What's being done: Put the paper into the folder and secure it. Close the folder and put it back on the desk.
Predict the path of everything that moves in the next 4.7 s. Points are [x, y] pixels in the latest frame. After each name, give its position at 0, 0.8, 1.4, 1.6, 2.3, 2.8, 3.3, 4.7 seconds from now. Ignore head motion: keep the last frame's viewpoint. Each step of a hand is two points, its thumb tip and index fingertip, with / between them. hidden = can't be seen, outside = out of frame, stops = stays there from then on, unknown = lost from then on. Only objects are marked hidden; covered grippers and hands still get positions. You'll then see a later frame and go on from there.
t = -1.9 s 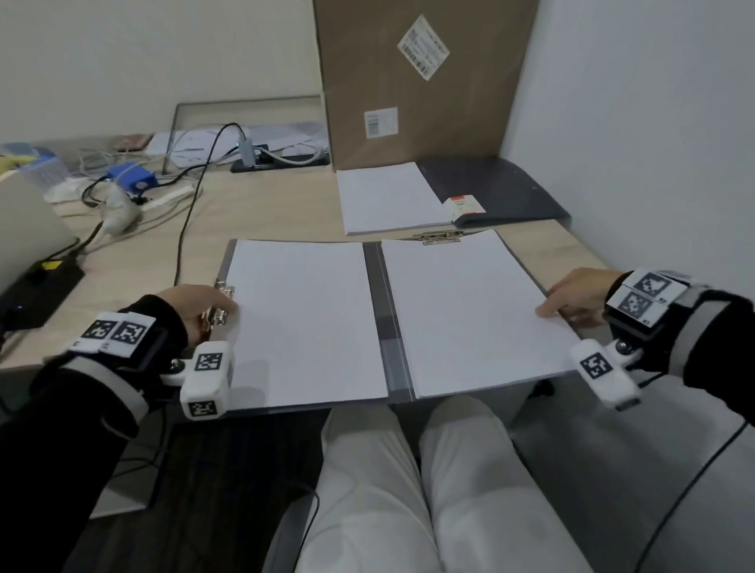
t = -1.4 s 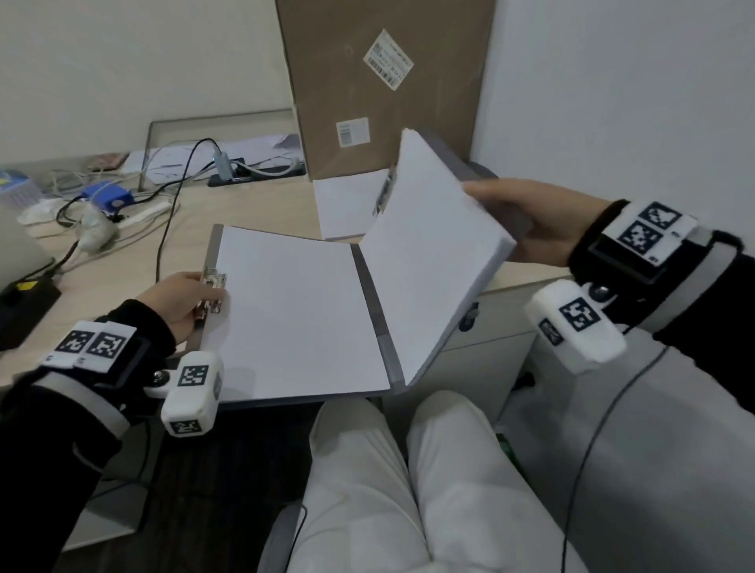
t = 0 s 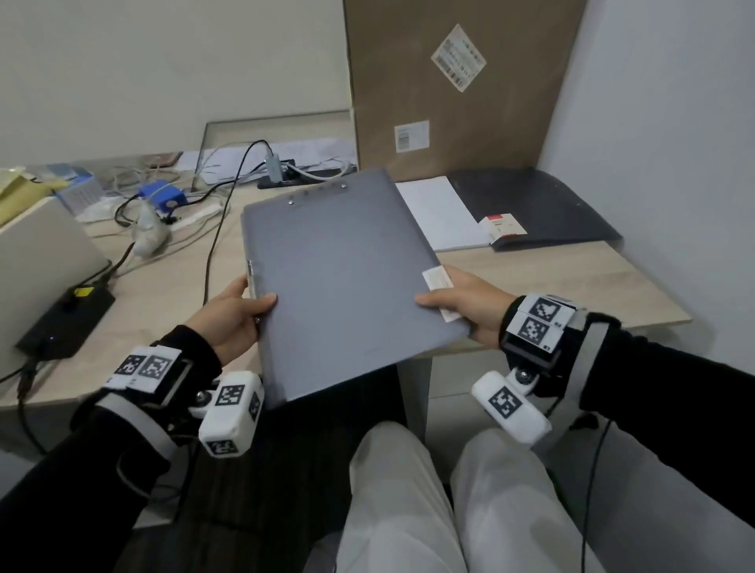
gray clip folder with papers: [344, 284] [283, 177] [303, 225] [302, 232] [297, 217] [292, 219] [291, 228] [285, 218]
left hand: [276, 299]/[278, 271] [257, 196]/[259, 180] [255, 242]/[263, 243] [255, 266]/[253, 258] [268, 261]/[262, 233] [263, 263]/[258, 234] [249, 276]/[251, 241] [335, 244]/[336, 236]
right hand: [416, 302]/[407, 285] [267, 258]/[269, 219] [359, 244]/[355, 232] [347, 243]/[347, 235] [328, 224]/[342, 223] [329, 240]/[334, 237] [322, 253]/[336, 245] [413, 229]/[401, 235]

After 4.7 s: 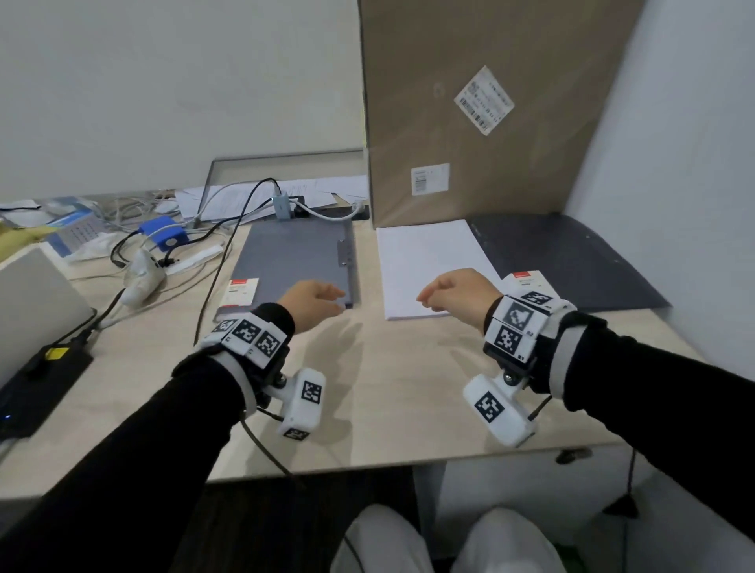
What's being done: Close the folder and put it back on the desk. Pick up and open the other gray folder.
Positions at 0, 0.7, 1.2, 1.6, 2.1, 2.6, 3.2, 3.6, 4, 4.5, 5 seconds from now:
translucent gray clip folder: [560, 260] [560, 260] [559, 259] [609, 212] [642, 273] [623, 332] [578, 346] [520, 373] [488, 418] [480, 443] [470, 478]
left hand: [340, 309]/[342, 296] [516, 304]/[502, 282] [570, 299]/[561, 272] [577, 245]/[581, 220] [580, 287]/[593, 261] [592, 411]/[597, 373] [525, 318]/[526, 272] [327, 427]/[338, 402] [502, 424]/[487, 366] [574, 497]/[538, 415] [548, 527]/[536, 446]
right hand: [430, 298]/[417, 304] [641, 316]/[632, 311] [640, 307]/[635, 312] [639, 263]/[637, 271] [676, 324]/[651, 302] [673, 446]/[655, 393] outside [713, 494]/[706, 456] [671, 517]/[655, 452] outside [620, 453]/[604, 402]

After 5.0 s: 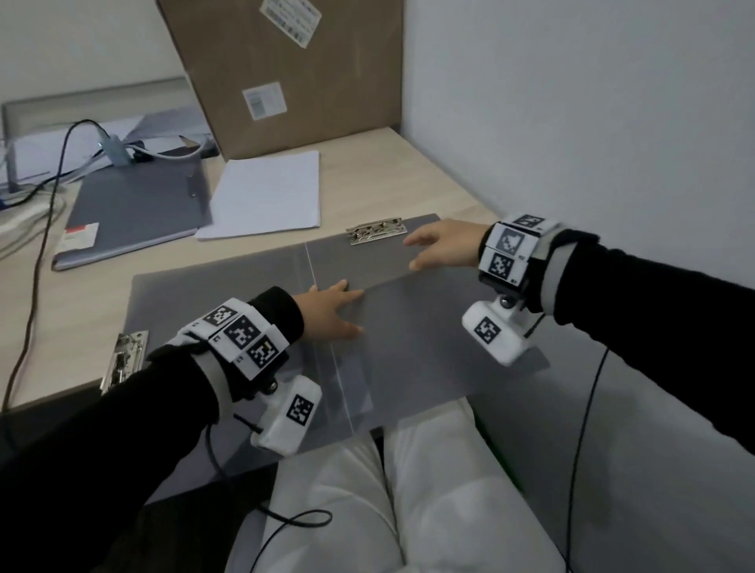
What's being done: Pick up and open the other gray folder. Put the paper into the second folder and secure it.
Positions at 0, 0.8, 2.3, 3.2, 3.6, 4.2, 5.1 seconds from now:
translucent gray clip folder: [333, 337] [302, 333] [303, 348] [375, 309] [375, 308] [374, 302] [392, 324]
left hand: [365, 329]/[362, 287] [331, 292]/[332, 265] [363, 207]/[375, 184] [198, 294]/[205, 268] [176, 374]/[176, 303] [192, 338]/[190, 309] [197, 235]/[197, 236]
right hand: [407, 267]/[404, 242] [379, 268]/[369, 232] [382, 258]/[397, 222] [328, 276]/[323, 233] [303, 317]/[299, 257] [308, 316]/[302, 257] [305, 239]/[315, 226]

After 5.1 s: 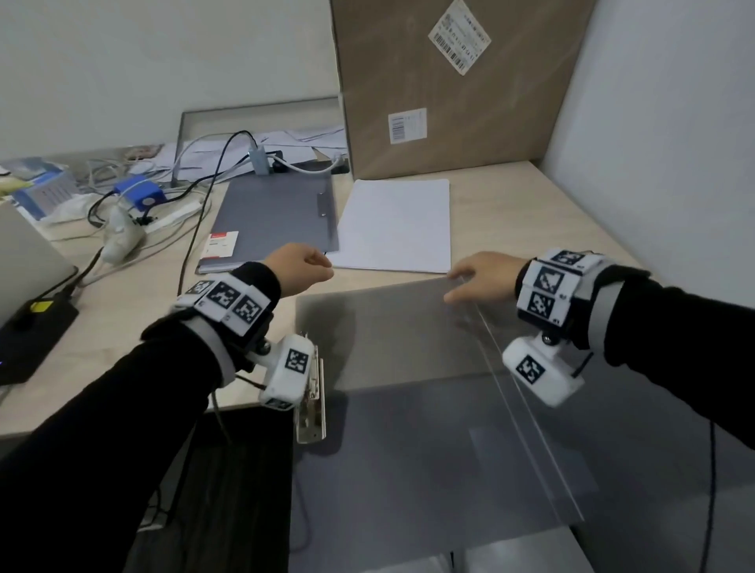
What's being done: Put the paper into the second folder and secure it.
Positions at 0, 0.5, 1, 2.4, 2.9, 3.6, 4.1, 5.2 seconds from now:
translucent gray clip folder: [507, 396] [510, 401] [510, 401] [510, 401] [510, 401] [527, 392] [520, 392] [511, 365]
blank white paper sheets: [395, 225] [397, 222] [396, 223] [408, 175] [433, 266] [406, 384] [403, 385] [408, 397]
left hand: [332, 271]/[329, 268] [388, 259]/[381, 258] [385, 265]/[381, 254] [352, 208]/[356, 189] [315, 279]/[321, 267] [303, 352]/[327, 330] [307, 350]/[322, 321] [312, 344]/[311, 331]
right hand: [444, 296]/[450, 277] [449, 239]/[448, 241] [435, 234]/[441, 236] [456, 214]/[448, 200] [499, 273]/[486, 256] [461, 370]/[454, 358] [448, 388]/[449, 364] [435, 345]/[430, 310]

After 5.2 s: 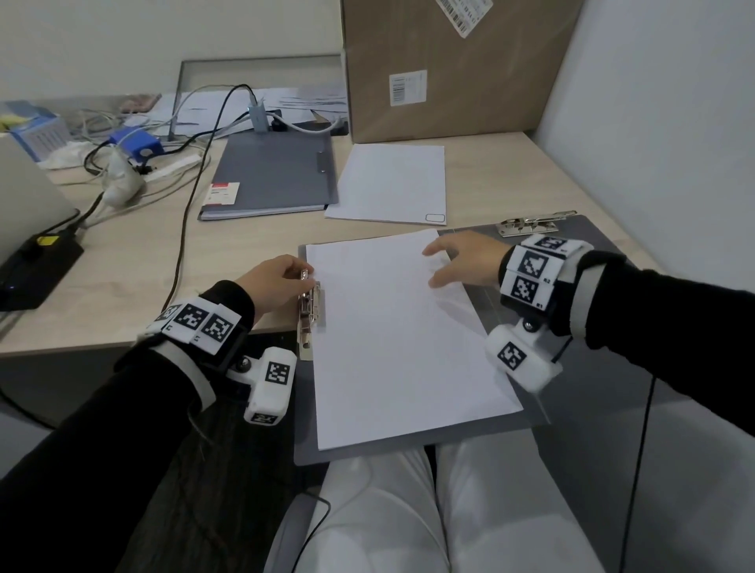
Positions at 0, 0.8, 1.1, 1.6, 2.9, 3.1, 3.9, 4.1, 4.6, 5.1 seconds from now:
translucent gray clip folder: [495, 317] [492, 339] [493, 315] [491, 327] [486, 323] [488, 324] [493, 324] [492, 325] [492, 325] [481, 318]
left hand: [314, 281]/[312, 271] [314, 279]/[314, 271] [314, 280]/[315, 271] [310, 313]/[312, 306] [326, 359]/[310, 277] [321, 359]/[310, 286] [316, 346]/[309, 365] [316, 345]/[309, 364] [322, 349]/[315, 354] [306, 313]/[290, 322]
right hand: [428, 281]/[424, 253] [424, 255]/[423, 222] [403, 295]/[401, 256] [407, 317]/[399, 265] [409, 321]/[398, 270] [410, 322]/[398, 270] [410, 319]/[398, 269] [410, 320]/[398, 269] [409, 318]/[398, 267] [398, 296]/[397, 260]

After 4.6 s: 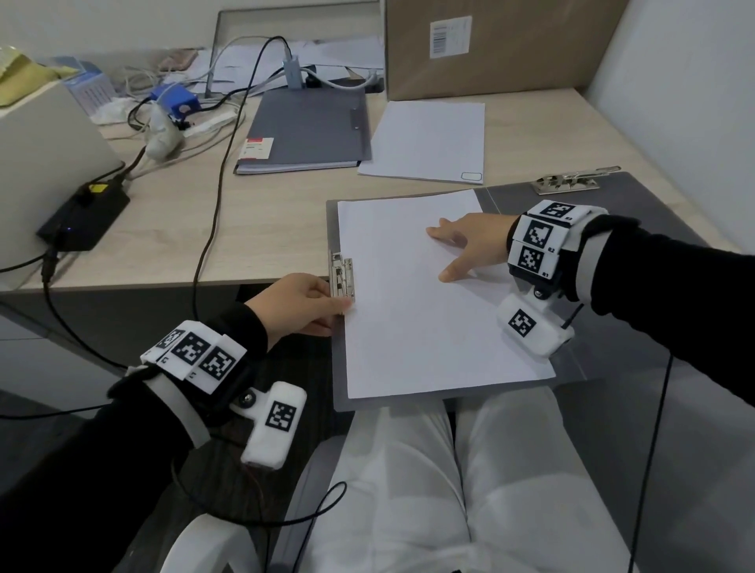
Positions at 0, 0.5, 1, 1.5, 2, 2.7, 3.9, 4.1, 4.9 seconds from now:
translucent gray clip folder: [525, 289] [514, 283] [514, 316] stops
blank white paper sheets: [432, 291] [421, 281] stops
white paper sheets with corner box mark: [427, 141] [427, 141] [427, 141] [427, 136] [488, 65] [586, 223] [578, 298] [576, 331] [581, 313]
left hand: [352, 297]/[345, 302] [337, 262]/[321, 271] [416, 156]/[409, 152] [416, 174]/[407, 183] [437, 106]/[409, 119] [524, 211]/[520, 214] [513, 218]/[517, 223] [508, 241]/[507, 242] [512, 224]/[520, 225]
right hand: [440, 274]/[431, 224] [430, 252]/[430, 217] [489, 149]/[495, 149] [461, 137]/[468, 144] [551, 109]/[543, 96] [673, 228]/[649, 222] [674, 308]/[652, 301] [680, 299]/[681, 306] [677, 261]/[688, 260]

